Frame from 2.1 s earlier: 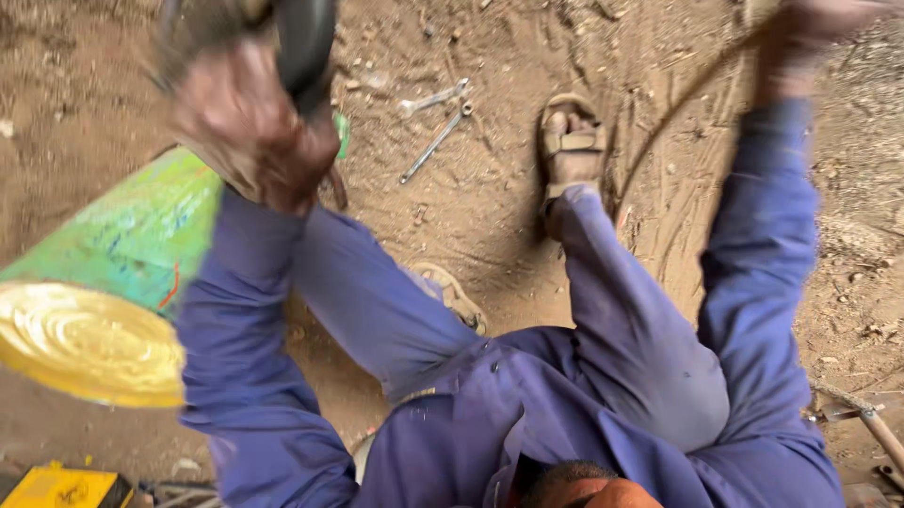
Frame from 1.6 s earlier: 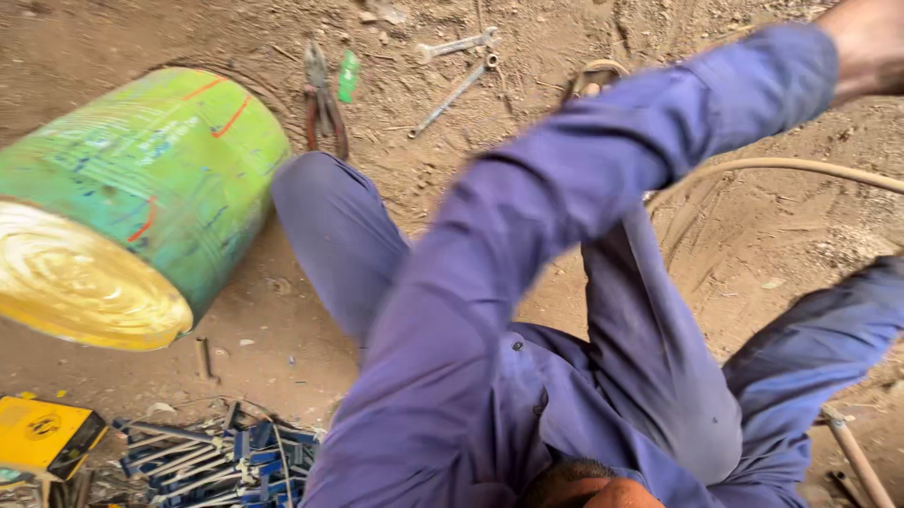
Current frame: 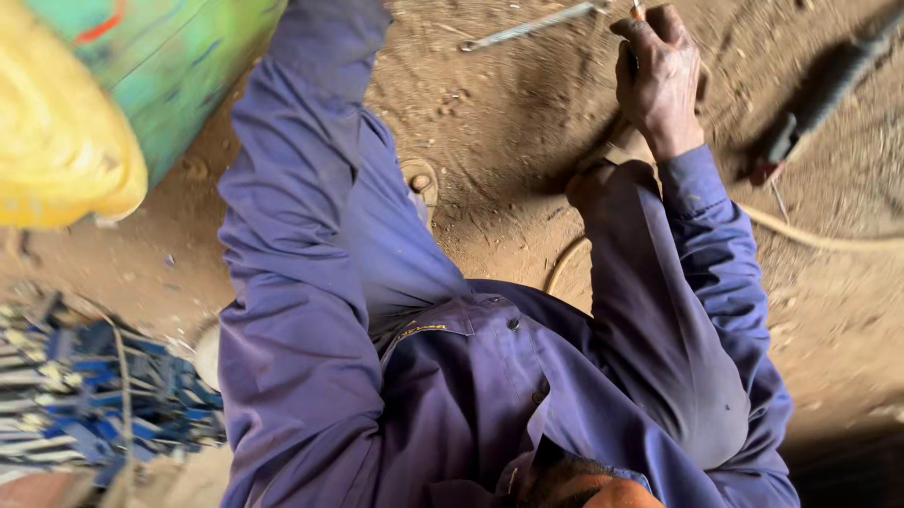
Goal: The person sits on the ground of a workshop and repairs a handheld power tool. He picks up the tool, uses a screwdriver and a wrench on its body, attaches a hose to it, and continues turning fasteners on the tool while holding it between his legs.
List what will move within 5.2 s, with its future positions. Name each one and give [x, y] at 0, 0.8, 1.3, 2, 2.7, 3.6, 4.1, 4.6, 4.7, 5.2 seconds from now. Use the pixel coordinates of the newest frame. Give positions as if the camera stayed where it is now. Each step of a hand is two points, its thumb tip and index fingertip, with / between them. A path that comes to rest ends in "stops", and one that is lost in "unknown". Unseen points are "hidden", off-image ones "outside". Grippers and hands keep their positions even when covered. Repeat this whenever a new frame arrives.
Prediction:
orange-handled screwdriver: [637, 14] outside [652, 22] [669, 34] [630, 42] [663, 1] outside outside outside [627, 30]
long silver wrench: [534, 24] [534, 24] [551, 48] [574, 69] [564, 69] stops
right hand: [630, 47]/[618, 31] [628, 21]/[626, 14] [636, 47]/[636, 48] [648, 67]/[649, 54] [611, 67]/[610, 56] [648, 30]/[643, 5] outside outside outside [628, 29]/[614, 16]

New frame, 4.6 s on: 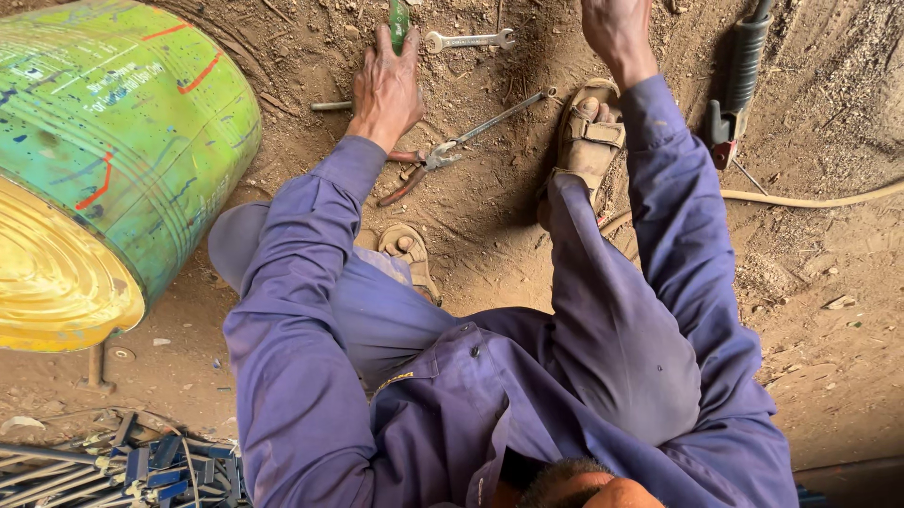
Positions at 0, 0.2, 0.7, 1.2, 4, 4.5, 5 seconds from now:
orange-handled screwdriver: [581, 15] [584, 11] [539, 73] [527, 80] outside [620, 139] hidden
left hand: [396, 62]/[409, 21] [397, 66]/[409, 24] [414, 74]/[437, 28] [424, 81]/[446, 38] [403, 33]/[406, 36] unknown
right hand: outside [585, 12]/[569, 12] [539, 73]/[524, 66] [529, 83]/[516, 68] outside [612, 142]/[614, 137] [724, 92]/[764, 75]

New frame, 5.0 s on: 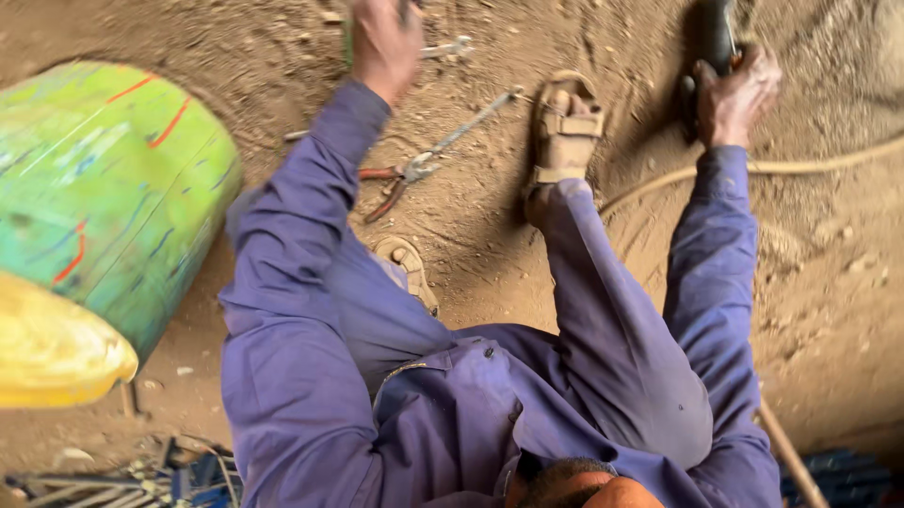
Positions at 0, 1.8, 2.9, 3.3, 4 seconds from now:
black and red welding electrode holder: [715, 49] [460, 40] [516, 123] [512, 119] [519, 135]
left hand: outside/[420, 0] [426, 39]/[436, 28] [496, 163]/[502, 114] [495, 162]/[497, 114] [497, 97]/[498, 70]
right hand: [707, 62]/[746, 39] [509, 106]/[501, 94] [581, 89]/[581, 96] unknown

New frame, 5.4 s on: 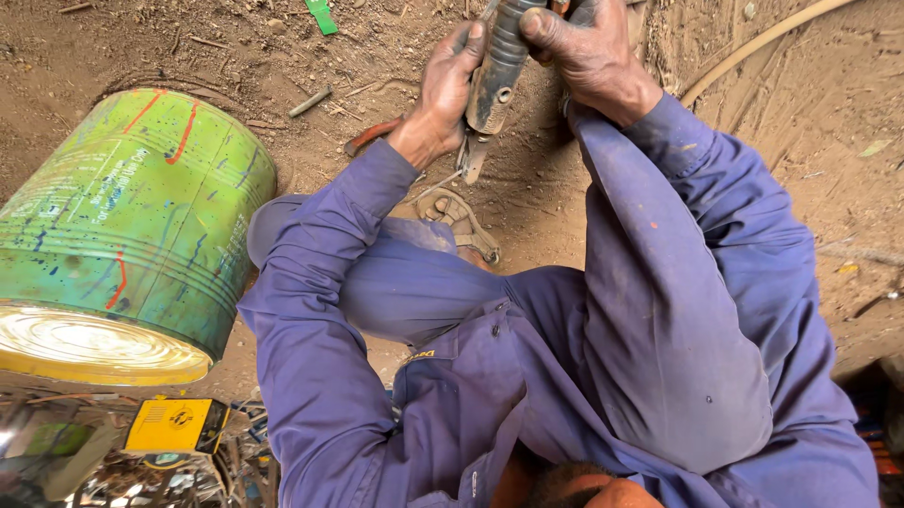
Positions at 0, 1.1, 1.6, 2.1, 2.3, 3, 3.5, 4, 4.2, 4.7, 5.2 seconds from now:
black and red welding electrode holder: [497, 71] [486, 73] [489, 74] [482, 74] [479, 75] [479, 48] [487, 48] [490, 42] [494, 41] [503, 31] [504, 15]
orange-handled screwdriver: [559, 7] [544, 26] [544, 15] [539, 13] [538, 15] [548, 58] [539, 80] [533, 74] [537, 66] [541, 67] [555, 38]
left hand: [473, 24]/[500, 33] [459, 14]/[491, 13] [471, 44]/[499, 4] [485, 72]/[496, 19] [482, 72]/[494, 15] [482, 43]/outside [490, 36]/outside [501, 32]/outside [506, 31]/outside outside/[475, 7] outside
right hand: [533, 20]/[534, 19] [500, 51]/[503, 20] [509, 39]/[511, 12] [503, 33]/[512, 23] [505, 31]/[521, 20] [504, 72]/[514, 57] [513, 78]/[509, 69] [523, 72]/[507, 58] [522, 64]/[512, 49] [525, 52]/[523, 41] [527, 29]/[543, 27]

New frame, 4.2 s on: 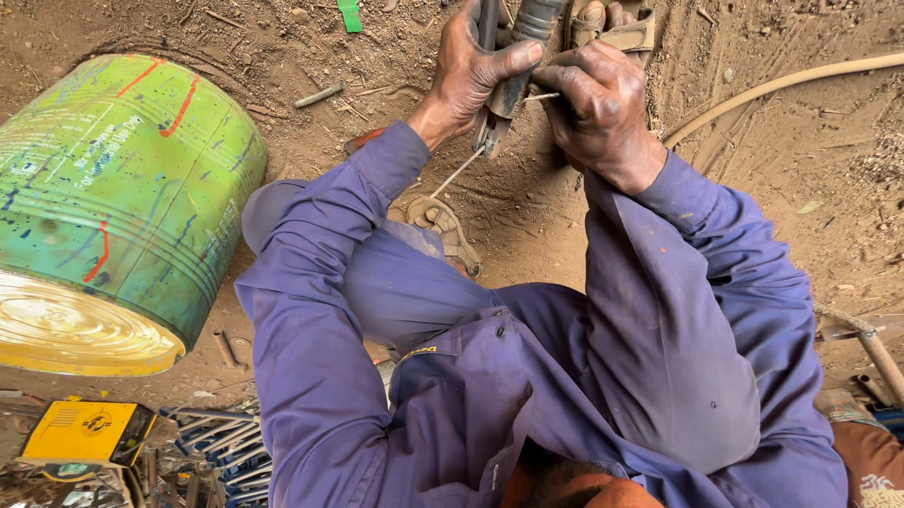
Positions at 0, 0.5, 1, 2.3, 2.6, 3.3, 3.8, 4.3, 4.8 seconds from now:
black and red welding electrode holder: [517, 65] [522, 57] [526, 43] [529, 5] [519, 26] [520, 28] [509, 31] stops
orange-handled screwdriver: [558, 93] [561, 94] [574, 71] [556, 39] [564, 29] [573, 34] [593, 72] [591, 80] [585, 64]
left hand: [534, 57]/[520, 15] outside/[498, 32] outside/[489, 20] outside outside [529, 17]/outside [514, 19]/outside [515, 20]/outside [516, 21]/outside
right hand: [543, 89]/[539, 74] [547, 79]/[549, 68] [550, 59]/[564, 59] [540, 22]/[534, 38] [541, 30]/[546, 51] [547, 34]/[553, 53] [596, 76]/[587, 52] [584, 86]/[582, 64] [596, 81]/[587, 56]

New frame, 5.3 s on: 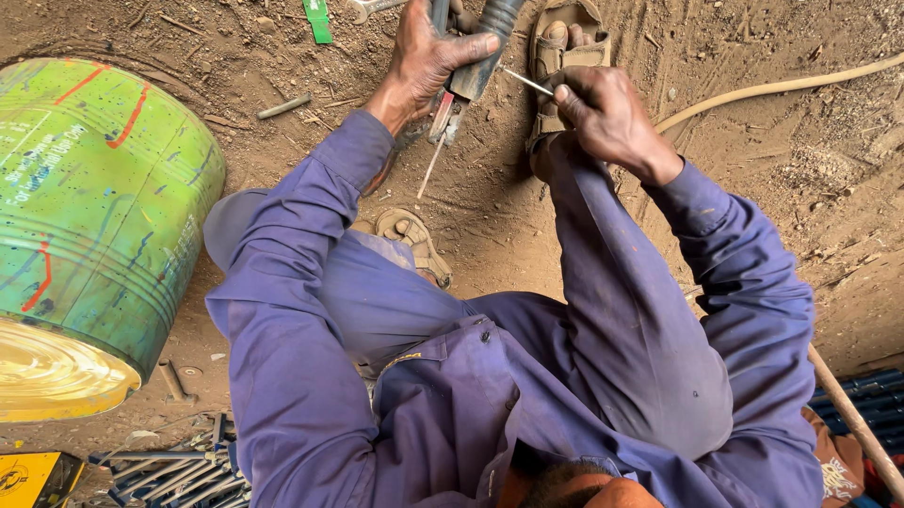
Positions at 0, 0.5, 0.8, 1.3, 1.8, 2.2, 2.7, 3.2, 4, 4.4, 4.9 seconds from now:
black and red welding electrode holder: [479, 54] [476, 57] [475, 60] [469, 56] [466, 59] [475, 55] [496, 75] [469, 75] [487, 78] [488, 75] [500, 78]
orange-handled screwdriver: [557, 96] [555, 87] [550, 101] [544, 88] [541, 106] [587, 66] [558, 34] [547, 46] [508, 99] [512, 90] [542, 78]
left hand: [491, 44]/[462, 8] [489, 47]/[465, 4] [492, 55]/outside [483, 46]/outside [484, 54]/outside [482, 44]/outside [497, 64]/outside [496, 67]/[478, 24] [501, 49]/outside [497, 44]/outside [492, 73]/[469, 60]
right hand: [555, 89]/[555, 100] [562, 89]/[569, 88] [550, 95]/[559, 104] [544, 95]/[563, 93] [538, 94]/[547, 119] [551, 72]/[561, 77] [530, 28]/[532, 31] [516, 40]/[528, 33] [511, 94]/[529, 90] [518, 92]/[527, 91] [520, 83]/[528, 84]

